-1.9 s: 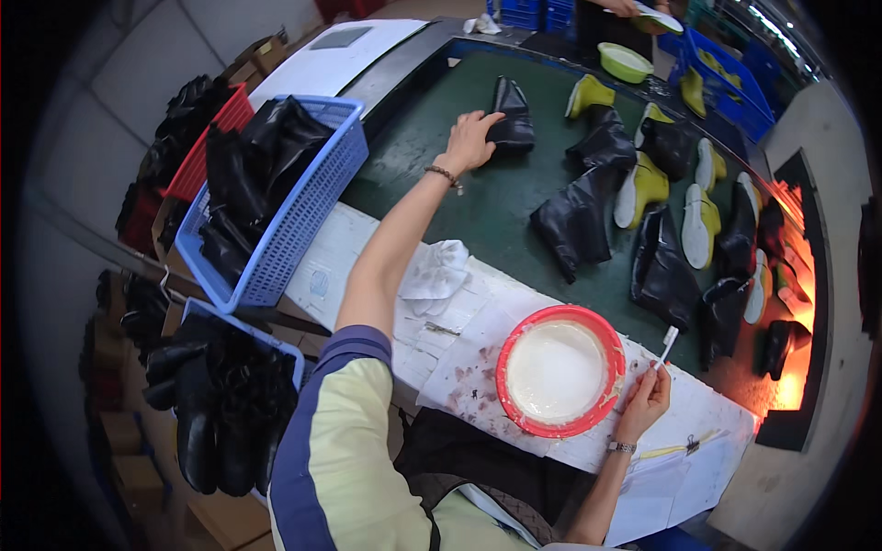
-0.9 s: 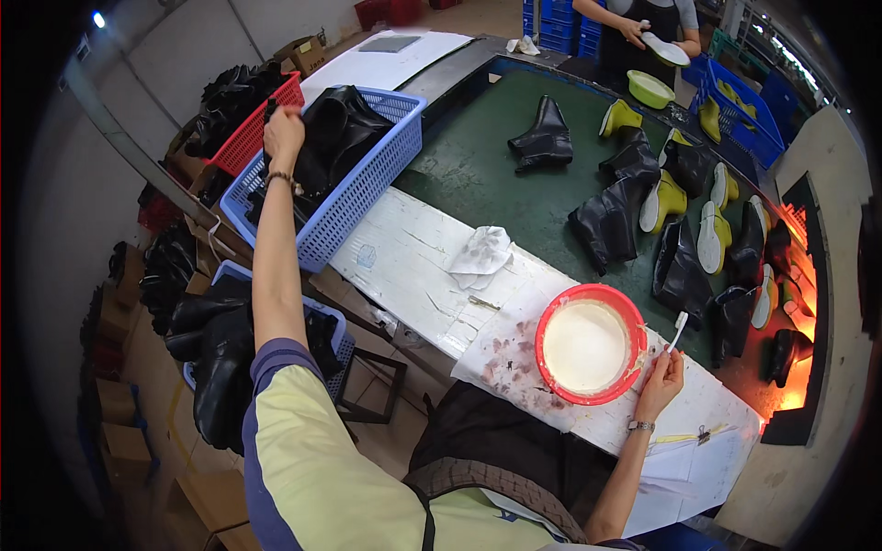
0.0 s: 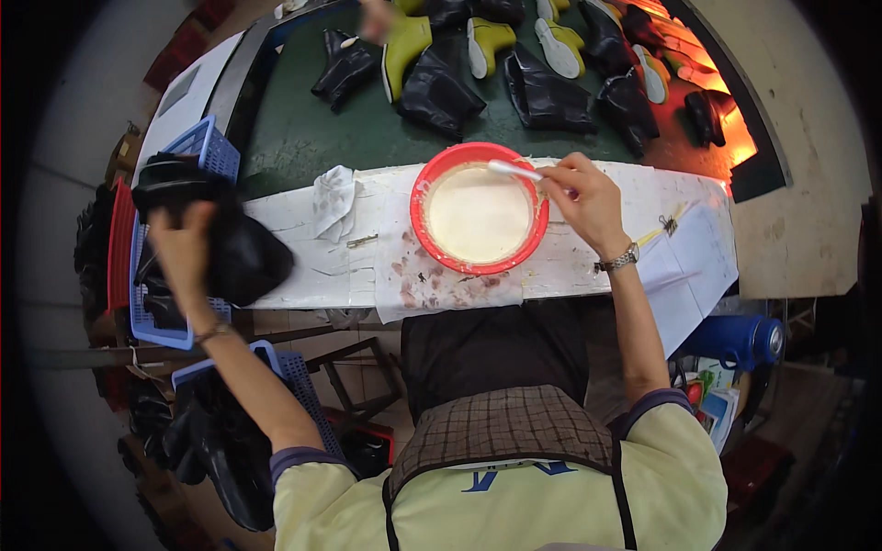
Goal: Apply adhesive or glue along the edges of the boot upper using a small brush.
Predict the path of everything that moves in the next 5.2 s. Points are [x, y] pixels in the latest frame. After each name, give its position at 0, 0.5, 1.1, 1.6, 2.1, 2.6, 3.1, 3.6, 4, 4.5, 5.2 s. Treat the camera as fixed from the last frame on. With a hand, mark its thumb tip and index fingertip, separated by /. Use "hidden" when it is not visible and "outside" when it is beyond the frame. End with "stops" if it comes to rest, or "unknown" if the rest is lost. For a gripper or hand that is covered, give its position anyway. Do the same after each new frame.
white and purple toothbrush: [531, 175] [521, 208] [523, 189] [500, 200] [447, 209] [444, 210] [525, 183] [519, 179] [511, 228] [521, 193] [498, 186]
black leather boot upper: [227, 241] [360, 245] [382, 278] [402, 280] [382, 167] [390, 186] [410, 221] [407, 204] [355, 150] [355, 161] [388, 262]
left hand: [208, 204]/[175, 204] [411, 251]/[346, 181] [393, 235]/[389, 233] [400, 226]/[400, 224] [338, 127]/[340, 128] [427, 251]/[341, 163] [417, 320]/[347, 205] [426, 319]/[341, 206] [417, 246]/[318, 180] [378, 250]/[321, 173] [272, 319]/[302, 254]
right hand: [553, 176]/[547, 169] [545, 211]/[544, 197] [541, 199]/[540, 183] [520, 208]/[520, 190] [423, 246]/[429, 199] [430, 242]/[421, 220] [537, 189]/[537, 182] [539, 185]/[541, 170] [533, 232]/[535, 214] [537, 202]/[537, 193] [519, 194]/[518, 178]

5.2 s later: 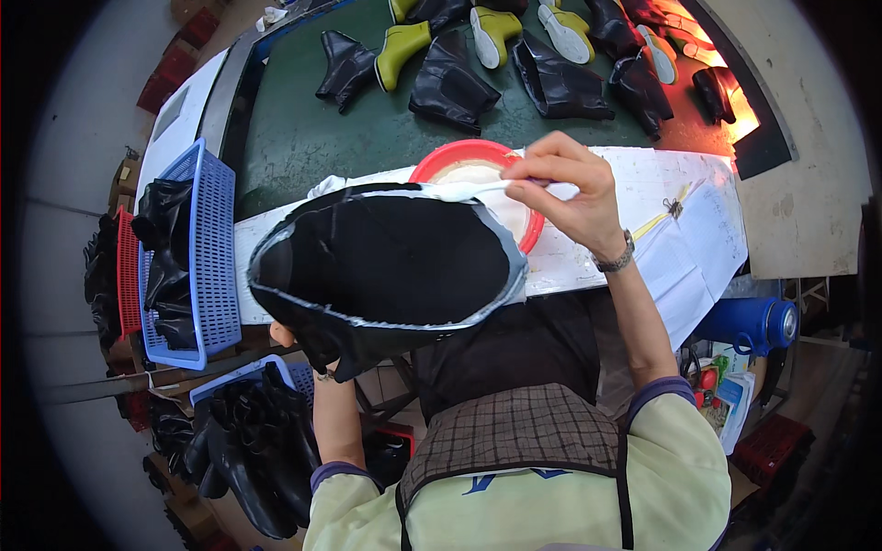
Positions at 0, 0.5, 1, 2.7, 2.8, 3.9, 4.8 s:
white and purple toothbrush: [489, 186] [482, 184] [439, 183] [603, 149] [606, 150] [593, 160] [553, 130]
black leather boot upper: [383, 273] [415, 295] [454, 313] [341, 94] [349, 99] [365, 117] [365, 117]
black leather boot upper: hidden hidden hidden [161, 203] [161, 203] [212, 220] [302, 269]
left hand: [278, 334]/[301, 269] [305, 348]/[338, 270] [316, 330]/[352, 248] [340, 127]/[347, 123] [358, 136]/[361, 134] [112, 222]/[116, 205] [140, 315]/[137, 246]
right hand: [512, 192]/[509, 175] [506, 188]/[500, 174] [468, 186]/[459, 167] [595, 174]/[593, 171] [595, 173]/[593, 171] [566, 175]/[578, 199] [562, 163]/[563, 150]

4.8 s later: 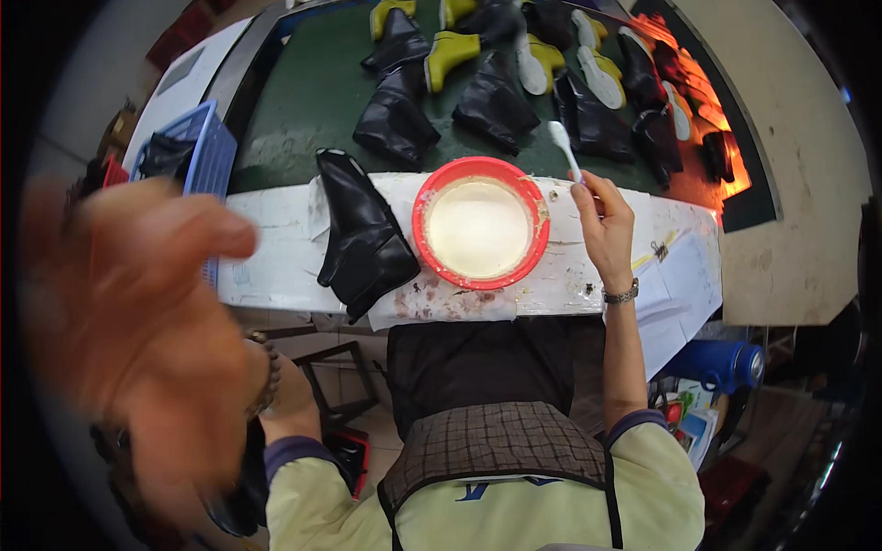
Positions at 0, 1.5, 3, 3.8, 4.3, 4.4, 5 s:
white and purple toothbrush: [571, 158] [557, 219] [513, 232] [544, 209] [509, 228] [506, 223] [502, 235]
black leather boot upper: [362, 237] [362, 237] [403, 246] [379, 233] [395, 207] [407, 207] [400, 184]
right hand: [574, 190]/[576, 178] [574, 224]/[571, 221] [528, 239]/[531, 224] [556, 220]/[559, 217] [533, 231]/[532, 219] [528, 231]/[528, 218] [526, 238]/[529, 220]

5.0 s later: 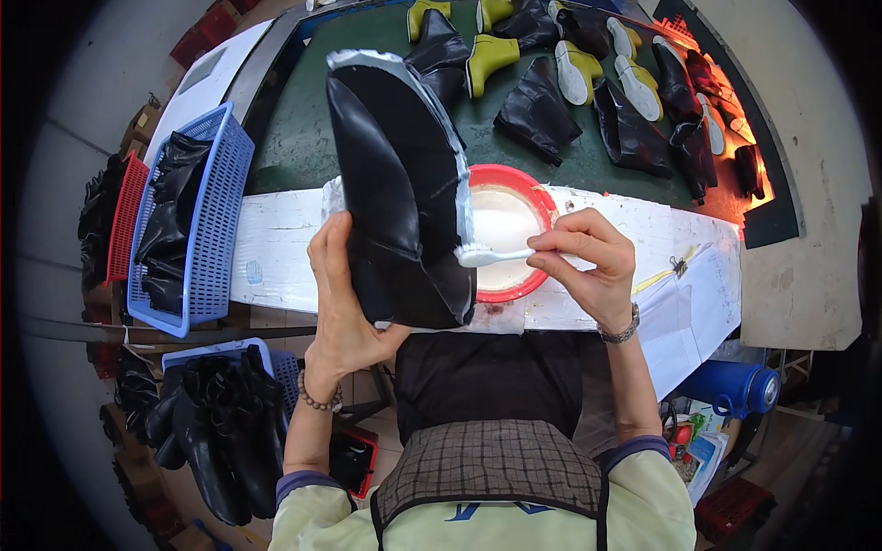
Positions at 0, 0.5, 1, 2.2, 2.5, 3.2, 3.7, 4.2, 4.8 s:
white and purple toothbrush: [510, 255] [526, 224] [520, 222] [436, 240] [510, 229] [587, 177] [587, 187] [600, 190] [593, 182]
black leather boot upper: [404, 200] [371, 211] [376, 275] [490, 328] [416, 289] [312, 135] [356, 52] [371, 58] [371, 58]
black leather boot upper: hidden hidden hidden hidden hidden [179, 169] [179, 169] [179, 169] [138, 144]
left hand: [409, 309]/[347, 215] [361, 299]/[328, 207] [313, 340]/[317, 258] [380, 358]/[453, 314] [333, 345]/[381, 262] [276, 173]/[312, 151] [347, 75]/[334, 53] [176, 193]/[185, 155] [126, 140]/[133, 140]
right hand: [535, 258]/[538, 239] [544, 235]/[546, 229] [544, 227]/[546, 208] [474, 237]/[470, 213] [527, 235]/[526, 213] [586, 197]/[578, 197] [577, 209]/[574, 217] [573, 203]/[582, 224] [568, 200]/[582, 218]

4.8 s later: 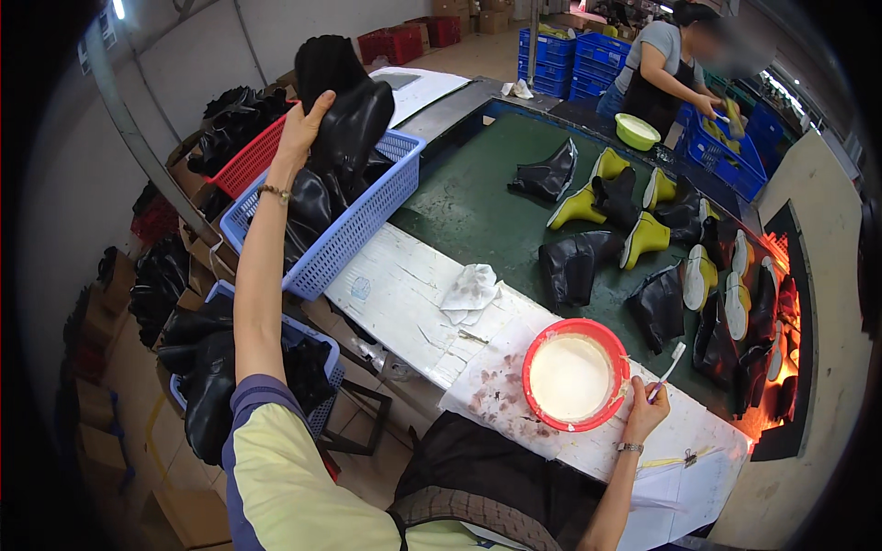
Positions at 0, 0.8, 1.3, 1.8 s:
white and purple toothbrush: [667, 371] [640, 320] [619, 359] [599, 382]
black leather boot upper: [342, 110] [530, 419] [494, 398] [503, 408]
left hand: [332, 96]/[333, 100] [516, 357]/[543, 388] [496, 396]/[497, 390] [518, 397]/[518, 387]
right hand: [642, 376]/[644, 395] [582, 347]/[590, 348] [611, 373]/[620, 373] [611, 388]/[615, 378]

